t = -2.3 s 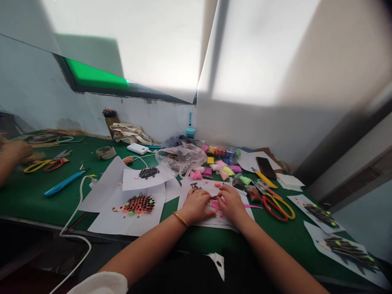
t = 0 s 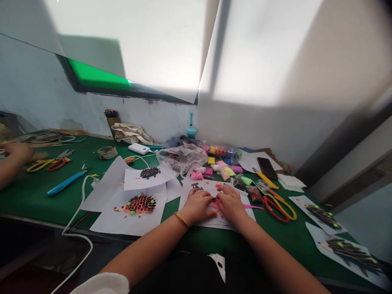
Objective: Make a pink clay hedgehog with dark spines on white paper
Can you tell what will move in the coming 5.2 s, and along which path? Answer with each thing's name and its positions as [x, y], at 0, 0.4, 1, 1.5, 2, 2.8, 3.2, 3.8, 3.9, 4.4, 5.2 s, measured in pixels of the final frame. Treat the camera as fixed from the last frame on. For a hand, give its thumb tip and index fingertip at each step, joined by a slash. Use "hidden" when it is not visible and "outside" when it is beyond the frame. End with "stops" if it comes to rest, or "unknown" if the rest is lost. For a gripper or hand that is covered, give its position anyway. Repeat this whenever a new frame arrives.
left hand: [217, 215]/[215, 201] [217, 216]/[216, 201] [217, 216]/[216, 200] [217, 214]/[215, 197] [219, 213]/[215, 191] [221, 204]/[218, 191] [220, 213]/[217, 190] [219, 206]/[215, 190] [218, 203]/[215, 189] [215, 200]/[215, 189] [207, 197]/[212, 196]
right hand: [219, 198]/[217, 200] [220, 199]/[217, 200] [223, 197]/[220, 197] [231, 196]/[224, 193] [229, 195]/[223, 192] [229, 195]/[222, 192] [229, 198]/[221, 193] [228, 199]/[220, 193] [228, 198]/[220, 193] [227, 197]/[220, 191] [223, 196]/[219, 194]

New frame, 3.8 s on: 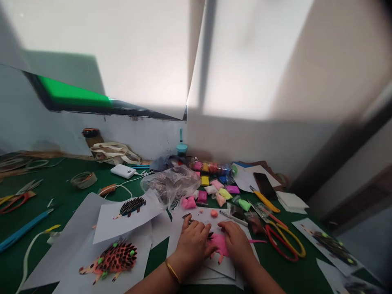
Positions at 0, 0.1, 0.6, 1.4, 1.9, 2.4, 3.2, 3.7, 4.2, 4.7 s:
left hand: [217, 250]/[212, 226] [216, 246]/[212, 226] [212, 242]/[211, 226] [203, 238]/[209, 236] [204, 241]/[212, 240] [205, 242]/[212, 243] [195, 229]/[202, 225] [195, 219]/[194, 221] [189, 214]/[191, 216] [207, 235]/[209, 236]
right hand: [228, 236]/[218, 228] [228, 235]/[218, 227] [227, 233]/[218, 224] [222, 234]/[217, 231] [217, 239]/[216, 240] [217, 238]/[215, 240] [228, 230]/[221, 225] [230, 230]/[223, 224] [230, 227]/[223, 221] [222, 239]/[217, 233]

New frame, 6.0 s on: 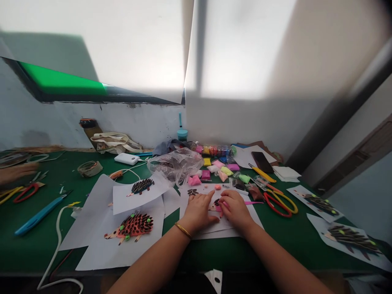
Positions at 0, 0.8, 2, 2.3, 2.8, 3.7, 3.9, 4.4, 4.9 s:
left hand: [219, 221]/[215, 191] [219, 221]/[215, 191] [219, 222]/[216, 208] [219, 222]/[216, 208] [219, 222]/[216, 208] [202, 193]/[204, 190] [192, 190]/[195, 189] [196, 196]/[195, 199] [198, 197]/[198, 197]
right hand: [222, 203]/[219, 204] [221, 204]/[219, 206] [223, 204]/[221, 206] [223, 204]/[221, 206] [222, 204]/[221, 206] [232, 198]/[226, 196] [233, 198]/[229, 191] stops

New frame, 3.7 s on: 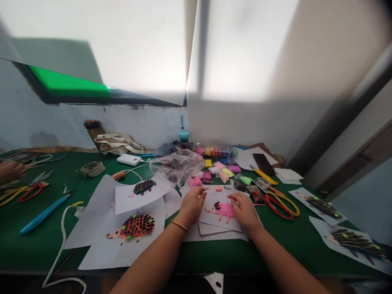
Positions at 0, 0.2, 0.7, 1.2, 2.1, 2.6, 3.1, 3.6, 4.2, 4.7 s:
left hand: [204, 194]/[205, 191] [194, 191]/[197, 190] [198, 198]/[197, 200] [200, 198]/[199, 198] [220, 219]/[217, 200] [219, 220]/[214, 206] [219, 221]/[215, 210] [218, 218]/[218, 212] stops
right hand: [233, 199]/[228, 198] [235, 199]/[230, 192] [234, 199]/[230, 192] [233, 199]/[229, 193] [225, 209]/[222, 210] stops

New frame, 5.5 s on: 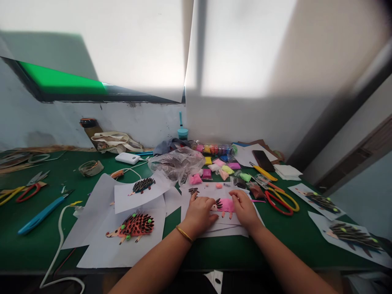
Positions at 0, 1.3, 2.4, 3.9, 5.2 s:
left hand: [217, 216]/[217, 206] [192, 217]/[192, 217] [182, 201]/[184, 201] [219, 218]/[216, 192] [218, 218]/[215, 192]
right hand: [234, 196]/[230, 194] [236, 191]/[232, 190] [235, 192]/[230, 190] [223, 207]/[218, 206] [220, 208]/[219, 209]

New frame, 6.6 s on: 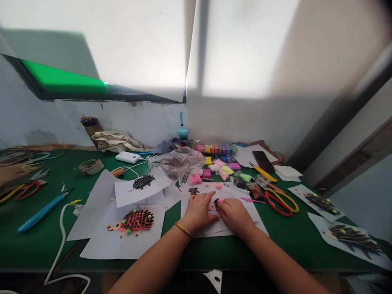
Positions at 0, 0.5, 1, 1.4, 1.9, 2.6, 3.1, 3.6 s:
left hand: [217, 218]/[216, 193] [218, 219]/[215, 197] [218, 220]/[216, 203] [218, 220]/[217, 204] [218, 221]/[216, 206] [218, 220]/[216, 203] [221, 217]/[220, 212] [220, 216]/[219, 214]
right hand: [220, 209]/[219, 210] [223, 208]/[219, 205] [225, 205]/[218, 198] [224, 206]/[218, 199] [224, 206]/[218, 200] [223, 208]/[223, 210] stops

